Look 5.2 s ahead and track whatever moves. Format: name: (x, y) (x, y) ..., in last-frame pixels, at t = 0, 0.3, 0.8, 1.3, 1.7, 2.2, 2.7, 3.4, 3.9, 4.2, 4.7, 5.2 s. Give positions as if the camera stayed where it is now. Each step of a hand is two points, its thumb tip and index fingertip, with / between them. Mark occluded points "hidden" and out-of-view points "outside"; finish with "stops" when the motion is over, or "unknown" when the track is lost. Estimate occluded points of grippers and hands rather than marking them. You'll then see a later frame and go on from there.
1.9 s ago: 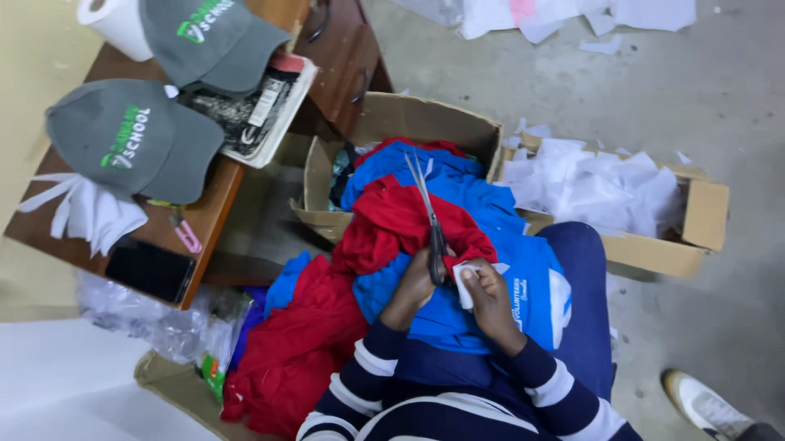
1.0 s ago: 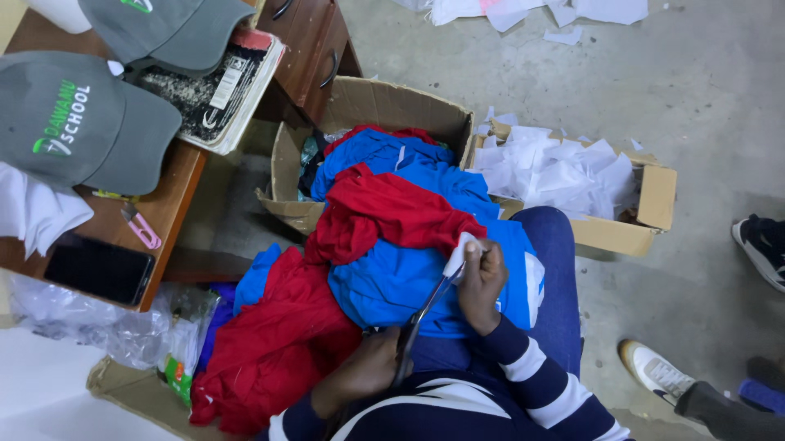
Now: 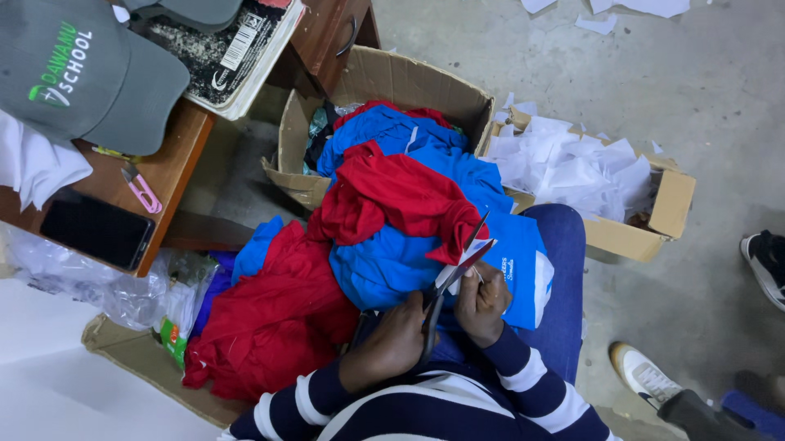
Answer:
black-handled scissors: (440, 290) (431, 273) (442, 222) (418, 189) (423, 229) (433, 303) (445, 280) (421, 271) (392, 307) (410, 305) (422, 293) (430, 283)
small white backing scrap: (464, 263) (461, 272) (480, 238) (443, 235) (468, 211) (492, 192) (489, 198) (482, 231) (489, 248) (475, 256) (472, 265) (478, 269)
left hand: (436, 342)/(427, 321) (430, 307)/(429, 315) (463, 253)/(448, 236) (431, 250)/(432, 239) (440, 286)/(435, 278) (417, 359)/(416, 352) (438, 329)/(429, 319) (392, 311)/(391, 295) (372, 346)/(366, 333) (396, 354)/(389, 345) (406, 342)/(397, 331) (401, 330)/(401, 319)
right hand: (474, 278)/(473, 272) (467, 274)/(467, 276) (514, 232)/(517, 229) (467, 264)/(467, 247) (495, 235)/(492, 246) (507, 226)/(499, 233) (497, 239)/(492, 239) (492, 274)/(484, 245) (482, 254)/(477, 233) (467, 266)/(463, 241) (458, 277)/(451, 255) (457, 281)/(495, 311)

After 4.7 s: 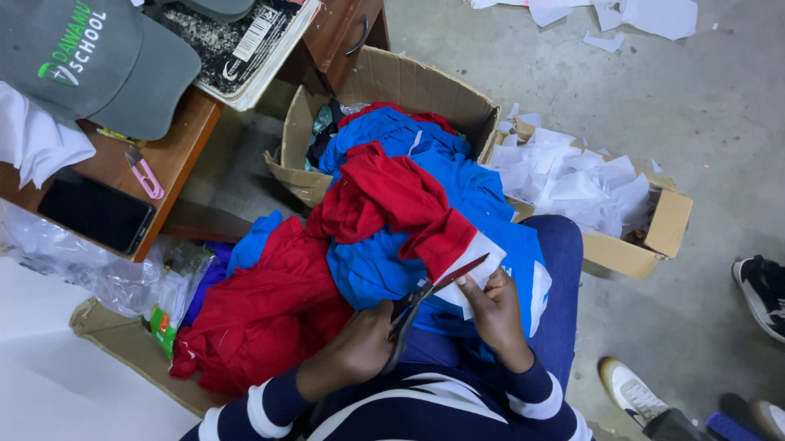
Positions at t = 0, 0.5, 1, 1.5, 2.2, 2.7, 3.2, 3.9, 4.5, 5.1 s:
black-handled scissors: (420, 295) (429, 285) (432, 281) (412, 190) (147, 283) (278, 222) (387, 199) (471, 239) (448, 242) (432, 212)
red shirt: (386, 200) (388, 201) (388, 199) (383, 198) (260, 278) (301, 293) stops
small white backing scrap: (473, 269) (479, 273) (471, 278) (459, 262) (466, 256) (497, 252) (586, 208) hidden hidden hidden
blue shirt: (374, 267) (374, 267) (374, 267) (374, 267) (374, 267) (374, 267) (374, 267) (374, 267) (434, 233) (441, 228)
large white backing sheet: hidden hidden hidden hidden hidden hidden hidden hidden (464, 314) (477, 280)
left hand: (401, 343)/(393, 331) (396, 331)/(398, 319) (405, 325)/(404, 318) (428, 233)/(384, 195) (159, 315)/(144, 309) (279, 240)/(265, 220) (398, 241)/(387, 236) (485, 295)/(474, 286) (451, 304)/(454, 277) (440, 262)/(437, 252)
right hand: (459, 280)/(452, 258) (457, 284)/(493, 317) (453, 286)/(463, 303) (454, 269)/(449, 258) (458, 262)/(454, 253) (491, 256)/(486, 245) (588, 193)/(595, 183) (520, 274)/(515, 271) (483, 272)/(482, 274) (508, 298)/(515, 309)

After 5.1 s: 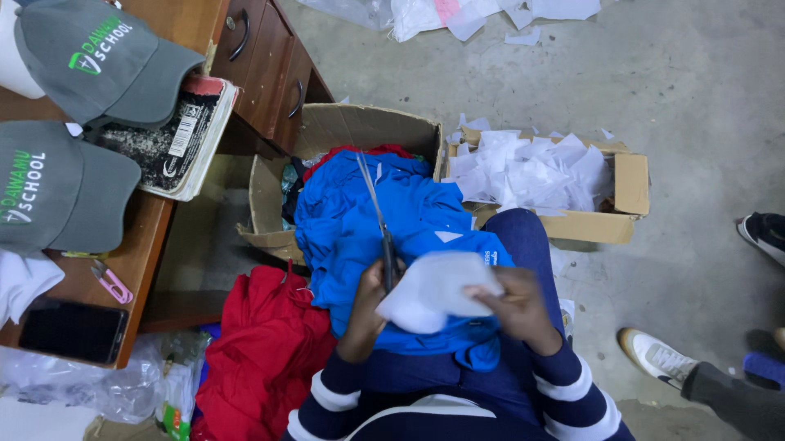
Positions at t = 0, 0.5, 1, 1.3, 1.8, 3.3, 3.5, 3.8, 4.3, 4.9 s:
black-handled scissors: (386, 238) (445, 255) (362, 247) (366, 262) (369, 219) (443, 317) (448, 308) (441, 294) (429, 278) (414, 246)
blue shirt: (386, 251) (382, 255) (376, 241) (374, 237) (401, 268) (388, 254) (388, 254) (383, 254) (375, 253) (371, 252)
large white backing sheet: (442, 289) (466, 239) (442, 264) (438, 264) (472, 232) (473, 214) (472, 223) (462, 230) (453, 236) (445, 238)
left hand: (405, 282)/(403, 273) (469, 308)/(457, 290) (404, 269)/(382, 257) (388, 263)/(401, 264) (411, 246)/(391, 232) (454, 376)/(440, 373) (464, 355)/(467, 368) (457, 340)/(466, 350) (449, 315)/(455, 328) (436, 286)/(431, 306)
right hand: (470, 299)/(479, 307) (489, 258)/(494, 247) (455, 311)/(457, 284) (443, 319)/(449, 273) (467, 241)/(482, 248) (476, 239)/(470, 226) (472, 248)/(470, 228) (460, 263)/(434, 274) (453, 273)/(444, 298) (449, 272)/(437, 273)

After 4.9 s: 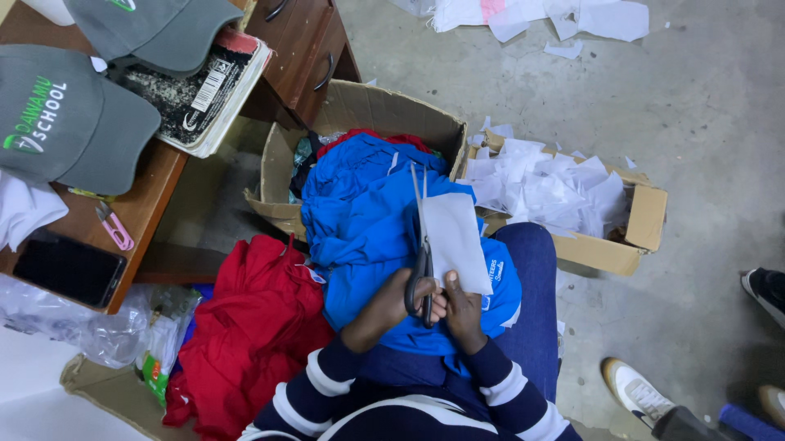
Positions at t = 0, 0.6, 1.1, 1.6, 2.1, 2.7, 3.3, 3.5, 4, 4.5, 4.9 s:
black-handled scissors: (424, 245) (408, 198) (515, 200) (468, 174) (489, 148) (491, 170) (370, 230) (316, 247) outside (383, 233) (474, 186)
blue shirt: (378, 243) (403, 231) (443, 214) (439, 225) (441, 220) (470, 207) (204, 310) (188, 346) (188, 346) (365, 270) (417, 241)
large white backing sheet: (456, 243) (471, 238) (529, 246) (498, 248) (531, 261) (517, 260) (418, 281) (394, 283) (24, 221) (40, 247) (40, 247)
left hand: (440, 289)/(432, 309) (437, 237)/(425, 228) (507, 248)/(497, 219) (471, 204)/(462, 199) (480, 182)/(482, 184) (499, 203)/(486, 193) (386, 272)/(367, 245) (347, 272)/(336, 260) (10, 289)/outside (395, 270)/(387, 252) (458, 210)/(452, 204)
right hand: (455, 277)/(442, 276) (495, 246)/(472, 242) (552, 246)/(532, 250) (521, 277)/(521, 286) (539, 268)/(538, 275) (531, 279)/(531, 289) (457, 319)/(433, 293) (437, 288)/(411, 267) (452, 268)/(446, 271) (442, 296)/(433, 293) (455, 280)/(452, 282)

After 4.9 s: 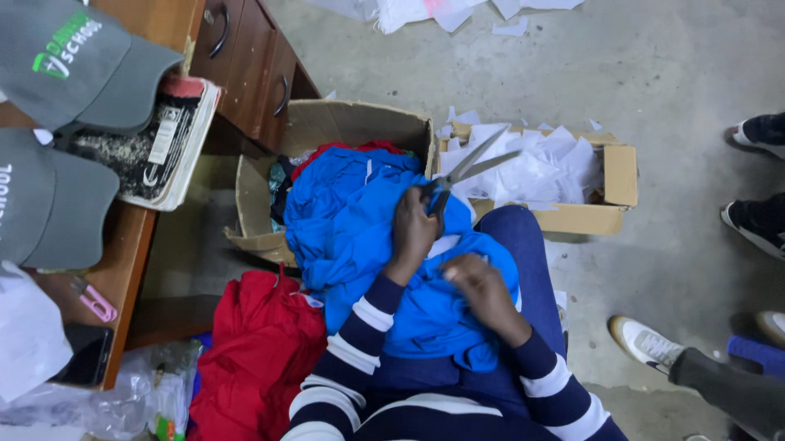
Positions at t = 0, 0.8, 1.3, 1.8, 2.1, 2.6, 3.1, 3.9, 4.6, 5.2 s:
black-handled scissors: (445, 183) (394, 260) (381, 263) (309, 254) (307, 237) (400, 234) (412, 215) (432, 318) (426, 310) (411, 287)
blue shirt: (392, 257) (388, 258) (400, 277) (395, 279) (386, 280) (363, 258) (375, 250) (386, 248) (374, 257) (364, 251)
white backing strip: hidden (442, 296) (408, 278) (401, 268) (397, 227) (421, 212) (456, 209) (463, 206) (443, 223) (425, 237)
left hand: (435, 208)/(428, 204) (431, 306)/(419, 290) (418, 296)/(392, 274) (372, 280)/(357, 269) (355, 251)/(328, 245) (426, 259)/(406, 255) (418, 243)/(409, 242) (430, 370)/(433, 379) (441, 349)/(444, 352) (434, 328)/(434, 333)
right hand: (445, 278)/(443, 281) (465, 328)/(449, 308) (443, 294)/(422, 290) (428, 271)/(428, 276) (429, 251)/(418, 252) (424, 259)/(429, 246) (460, 240)/(453, 250) (467, 229)/(463, 245) (450, 258)/(426, 264) (435, 283)/(421, 274)

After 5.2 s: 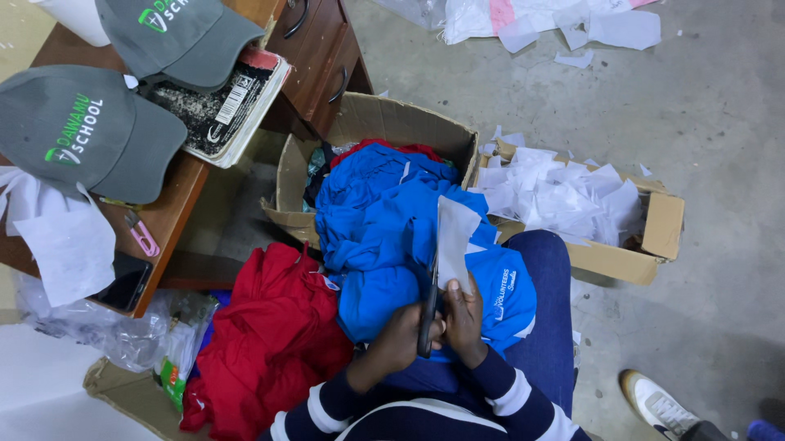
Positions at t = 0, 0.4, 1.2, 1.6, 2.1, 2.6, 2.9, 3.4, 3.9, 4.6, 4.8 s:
black-handled scissors: (432, 288) (423, 284) (414, 290) (393, 249) (402, 223) (320, 217) (49, 331) (263, 273) (430, 255) (382, 242) (381, 232)
blue shirt: (395, 243) (388, 239) (390, 243) (392, 243) (414, 240) (384, 232) (230, 278) (239, 331) stops
white backing strip: (455, 243) (440, 247) (436, 278) (460, 308) (482, 261) (480, 303) (467, 309) (503, 323) (514, 362) (506, 290) (505, 287)
blue shirt with white backing: hidden hidden hidden hidden hidden hidden (415, 277) (415, 277) (437, 281) (427, 282) (428, 276)
left hand: (447, 332)/(446, 337) (433, 323)/(437, 328) (391, 340)/(385, 330) (405, 285)/(400, 294) (407, 261)/(395, 256) (342, 220)/(330, 223) (140, 336)/(104, 356) (289, 299)/(281, 291) (419, 289)/(415, 279) (395, 284)/(383, 276) (408, 269)/(391, 265)
right hand: (456, 288)/(444, 277) (450, 293)/(449, 309) (438, 288)/(467, 309) (476, 276)/(470, 276) (464, 216)/(469, 202) (455, 261)/(454, 243) (435, 272)/(435, 254) (474, 283)/(486, 272) (498, 302)/(516, 298) (469, 311)/(470, 310) (459, 304)/(465, 308)

